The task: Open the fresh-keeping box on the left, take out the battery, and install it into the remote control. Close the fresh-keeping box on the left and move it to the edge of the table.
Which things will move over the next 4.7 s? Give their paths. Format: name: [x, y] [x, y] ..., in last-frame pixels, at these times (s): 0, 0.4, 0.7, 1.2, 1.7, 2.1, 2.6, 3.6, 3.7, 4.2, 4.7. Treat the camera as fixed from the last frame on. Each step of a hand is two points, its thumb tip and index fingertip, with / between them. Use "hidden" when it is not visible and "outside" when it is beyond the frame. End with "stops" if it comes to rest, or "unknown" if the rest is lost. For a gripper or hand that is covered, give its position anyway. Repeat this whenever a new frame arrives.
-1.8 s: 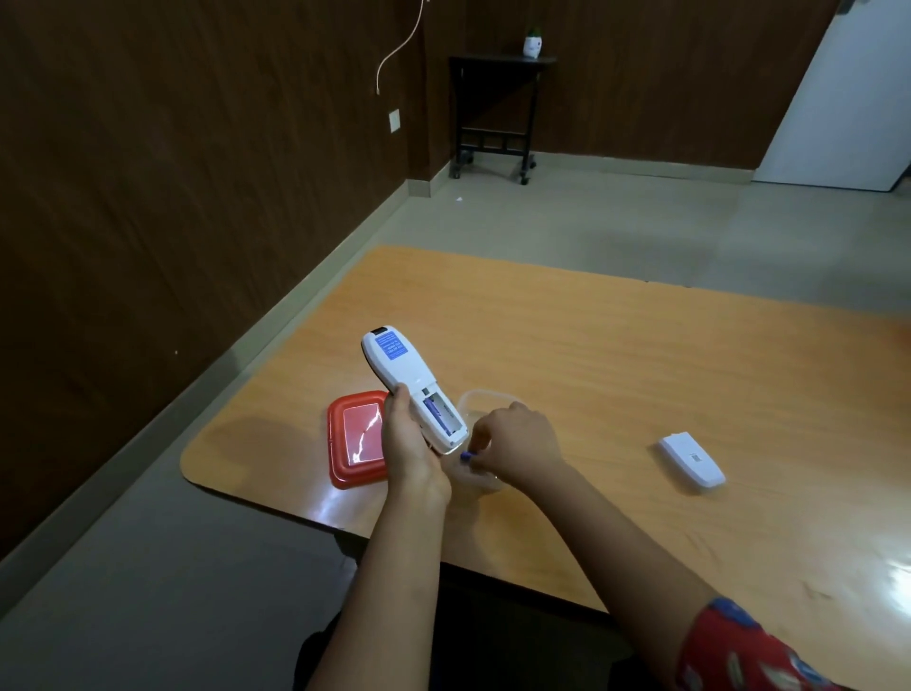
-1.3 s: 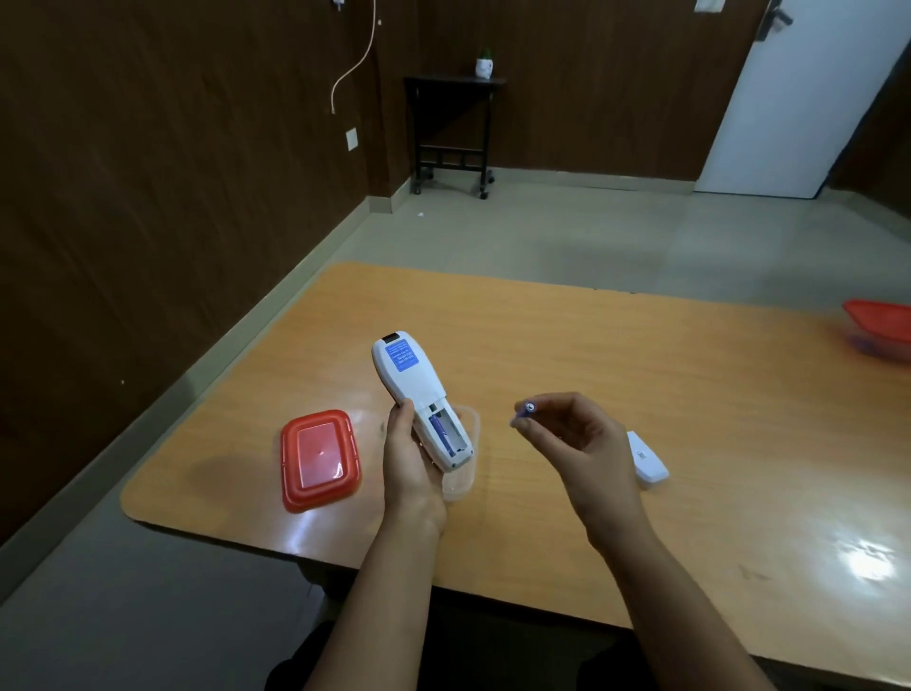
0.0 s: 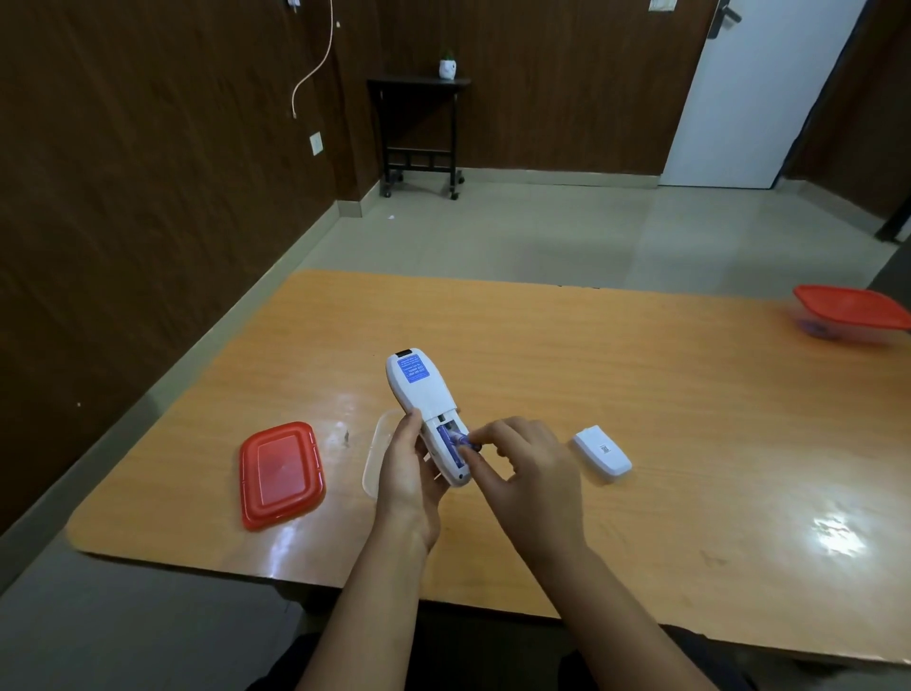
white remote control: [430, 415] [444, 423] [459, 422] [449, 431] [465, 421] [462, 413] [454, 418] [460, 416] [481, 419] [508, 430] [513, 445]
blue battery: [463, 440] [465, 439] [478, 444] [469, 458] [492, 447] hidden hidden hidden hidden hidden hidden
white battery cover: [602, 452] [602, 452] [602, 452] [599, 444] [531, 439] [496, 448] [484, 447] [485, 448] [506, 449] hidden hidden
left hand: [420, 412]/[443, 403] [431, 415]/[468, 414] [441, 416]/[479, 413] [443, 421]/[458, 413] [447, 414]/[479, 411] [447, 415]/[475, 409] [469, 419]/[471, 403] [471, 420]/[473, 406] [476, 414]/[490, 409] [472, 426]/[462, 406] [331, 451]/[268, 429]
right hand: [466, 448]/[472, 446] [459, 453]/[479, 441] [467, 465]/[479, 452] [576, 442]/[608, 422] [511, 446]/[527, 409] [472, 460]/[484, 412] [461, 462]/[471, 409] [480, 452]/[493, 428] [476, 464]/[494, 417] [501, 461]/[519, 421] [495, 461]/[533, 408]

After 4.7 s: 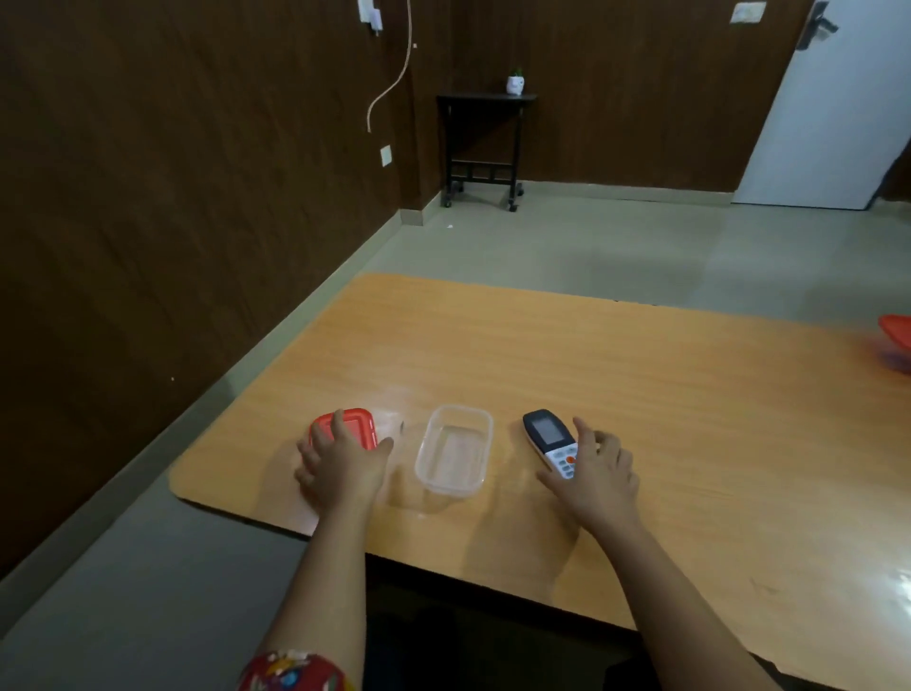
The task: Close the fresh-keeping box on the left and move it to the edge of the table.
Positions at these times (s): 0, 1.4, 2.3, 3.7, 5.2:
red plastic lid: [346, 440] [453, 441] [459, 449] [453, 452] [257, 427]
clear plastic box: [455, 450] [450, 467] [456, 477] [457, 474] [257, 453]
left hand: [388, 437]/[335, 411] [422, 453]/[432, 443] [427, 454]/[438, 438] [466, 496]/[436, 429] [390, 425]/[373, 395]
right hand: [540, 462]/[580, 415] [481, 443]/[492, 419] [480, 465]/[490, 441] [507, 423]/[505, 438] [491, 496]/[493, 462]

